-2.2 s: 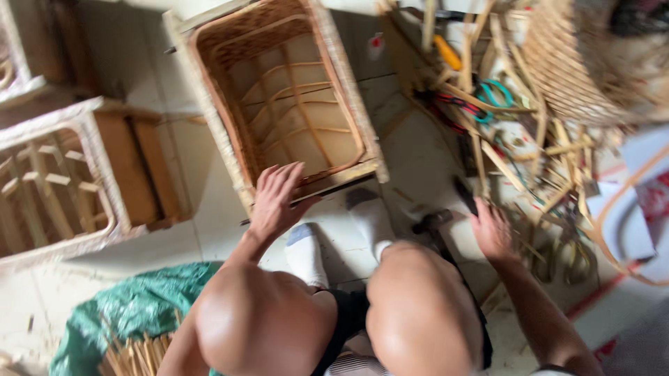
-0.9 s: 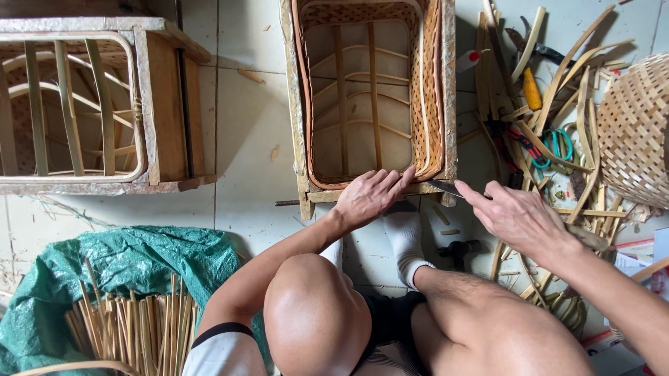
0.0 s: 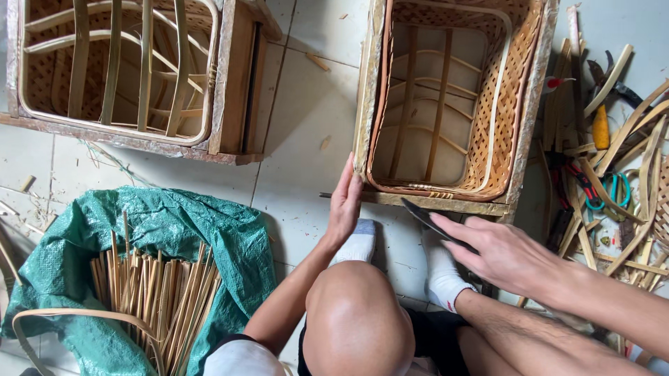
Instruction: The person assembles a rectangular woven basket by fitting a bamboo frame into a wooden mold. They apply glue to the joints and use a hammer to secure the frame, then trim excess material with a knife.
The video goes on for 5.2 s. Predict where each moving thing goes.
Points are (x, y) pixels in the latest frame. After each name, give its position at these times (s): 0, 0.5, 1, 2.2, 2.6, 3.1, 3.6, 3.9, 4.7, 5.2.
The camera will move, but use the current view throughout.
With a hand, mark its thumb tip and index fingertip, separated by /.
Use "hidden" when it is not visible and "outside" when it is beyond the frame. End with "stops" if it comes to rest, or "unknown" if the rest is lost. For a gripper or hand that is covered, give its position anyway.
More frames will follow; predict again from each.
knife with long wooden handle: (481, 251) (458, 246) (434, 265) (323, 49) outside outside outside outside outside outside
left hand: (358, 177)/(351, 154) (376, 177)/(350, 148) (380, 178)/(351, 146) (378, 168)/(342, 131) (386, 159)/(343, 123) (376, 122)/(371, 72) (375, 120)/(371, 65) (388, 99)/(347, 66) (383, 102)/(347, 63) (382, 103)/(352, 61)
right hand: (448, 254)/(430, 213) (401, 226)/(405, 208) (404, 248)/(401, 213) (333, 69)/(344, 66) outside (419, 2)/outside outside outside outside outside

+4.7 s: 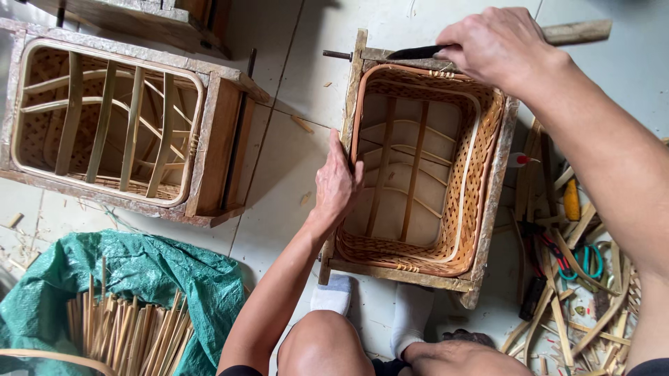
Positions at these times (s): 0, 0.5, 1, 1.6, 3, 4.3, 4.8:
knife with long wooden handle: (500, 43) (411, 21) (445, 11) (606, 68) (533, 215) (519, 245) (501, 345)
left hand: (361, 161)/(327, 125) (360, 162)/(333, 123) (357, 160)/(331, 122) (441, 93)/(417, 47) (462, 163)/(456, 133) (474, 208)/(460, 153) (432, 254)/(433, 211)
right hand: (446, 57)/(449, 53) (412, 23)/(417, 23) (482, 32)/(489, 25) (539, 79)/(550, 85) (513, 173)/(504, 171) (500, 202)/(499, 205) (482, 304)/(473, 303)

